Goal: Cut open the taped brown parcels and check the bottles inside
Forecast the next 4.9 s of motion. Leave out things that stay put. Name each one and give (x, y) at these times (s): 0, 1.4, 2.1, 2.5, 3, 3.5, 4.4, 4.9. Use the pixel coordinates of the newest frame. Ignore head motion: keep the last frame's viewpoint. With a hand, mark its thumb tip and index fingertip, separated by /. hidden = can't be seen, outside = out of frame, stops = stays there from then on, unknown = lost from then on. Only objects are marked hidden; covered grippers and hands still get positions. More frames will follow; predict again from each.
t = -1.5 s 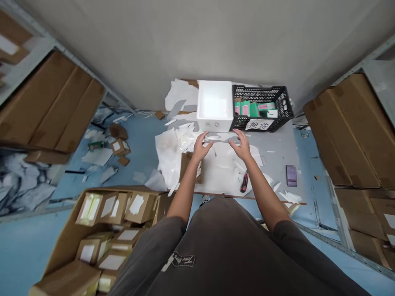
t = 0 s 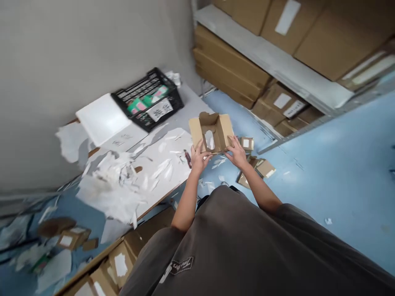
small brown parcel with yellow tape: outside outside outside outside outside outside (120, 223) (175, 176)
left hand: (211, 154)/(211, 154) (176, 189)/(163, 183) outside outside outside outside (122, 240)/(106, 227) (171, 190)/(167, 171)
right hand: (225, 153)/(225, 151) (193, 163)/(185, 154) outside outside outside (96, 286)/outside (141, 215)/(116, 212) (186, 179)/(174, 168)

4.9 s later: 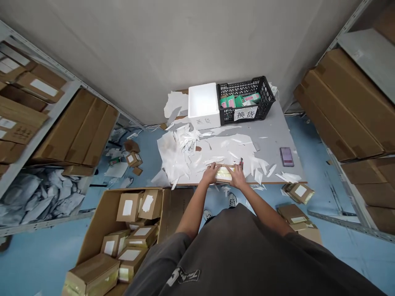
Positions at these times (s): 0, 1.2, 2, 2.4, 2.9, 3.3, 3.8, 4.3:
small brown parcel with yellow tape: (224, 173) (201, 140) (212, 164) (212, 162) (209, 160) stops
left hand: (214, 182)/(221, 165) (195, 148)/(197, 135) (206, 168)/(204, 157) (212, 176)/(212, 165) (204, 156)/(200, 150) (208, 164)/(206, 155) stops
right hand: (231, 183)/(227, 166) (208, 146)/(202, 134) (217, 182)/(217, 165) (219, 175)/(216, 164) (214, 155)/(215, 148) (218, 166)/(215, 154) (217, 161)/(215, 153) (217, 164)/(215, 156)

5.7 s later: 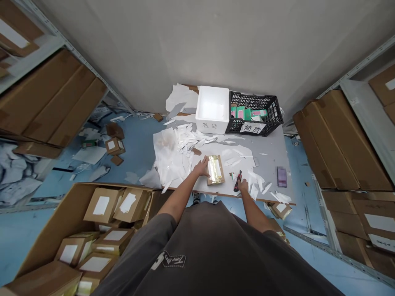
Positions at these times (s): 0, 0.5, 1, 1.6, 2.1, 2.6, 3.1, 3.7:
red and black utility knife: (238, 182) (235, 178) (217, 161) (214, 164) (223, 171) (233, 178) (227, 171) (231, 183)
left hand: (209, 179)/(208, 158) (210, 179)/(208, 158) (212, 178)/(211, 157) (212, 178)/(211, 157) (212, 178)/(210, 158) (211, 178)/(209, 158) (214, 187)/(222, 176) (214, 189)/(218, 178)
right hand: (238, 179)/(240, 178) (234, 182)/(237, 180) (218, 164)/(219, 158) (213, 171)/(216, 160) (213, 185)/(215, 179) (226, 181)/(230, 175) (220, 177)/(225, 168) (228, 185)/(228, 186)

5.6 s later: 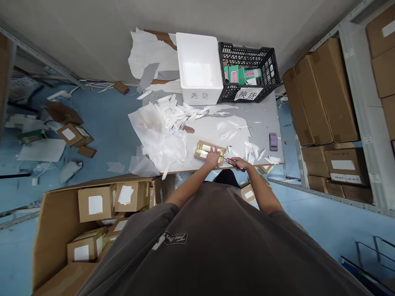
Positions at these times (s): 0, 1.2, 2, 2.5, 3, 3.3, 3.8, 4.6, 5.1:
red and black utility knife: (233, 164) (236, 158) (229, 155) (254, 149) (228, 154) (222, 135) (229, 152) (232, 155) (233, 161)
left hand: (219, 169)/(220, 154) (218, 158)/(215, 143) (221, 156)/(216, 145) (218, 152)/(215, 146) (216, 152)/(213, 146) (211, 162)/(211, 154) (212, 158)/(217, 154) (218, 163)/(218, 154) (217, 163)/(217, 154)
right hand: (227, 163)/(231, 164) (238, 156)/(235, 160) (229, 157)/(228, 153) (250, 152)/(251, 150) (221, 153)/(226, 151) (216, 138)/(222, 136) (222, 156)/(227, 153) (231, 157)/(232, 158) (228, 162)/(233, 163)

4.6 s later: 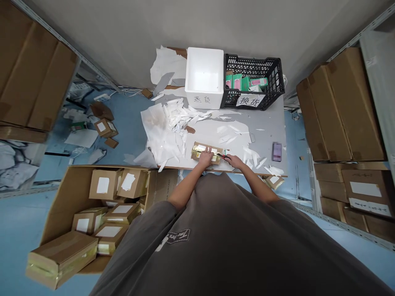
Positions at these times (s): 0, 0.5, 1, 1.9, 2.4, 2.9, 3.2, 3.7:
red and black utility knife: (226, 158) (226, 164) (230, 160) (246, 159) (223, 141) (224, 163) (228, 159) (224, 161)
left hand: (211, 163)/(213, 155) (211, 163)/(212, 155) (213, 158)/(212, 144) (213, 154)/(212, 146) (209, 158)/(206, 151) (214, 162)/(206, 150) (208, 156)/(205, 151) (209, 156)/(207, 155)
right hand: (224, 159)/(226, 161) (220, 163)/(225, 166) (231, 159)/(230, 163) (242, 160)/(244, 160) (217, 144)/(223, 143) (216, 159)/(221, 162) (221, 152)/(221, 155) (220, 153)/(221, 157)

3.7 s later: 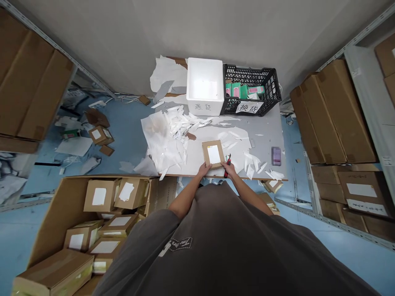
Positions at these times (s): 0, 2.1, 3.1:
red and black utility knife: (227, 167) hidden (228, 152)
left hand: (212, 162)/(210, 161) (211, 163)/(211, 145) (211, 167)/(216, 159)

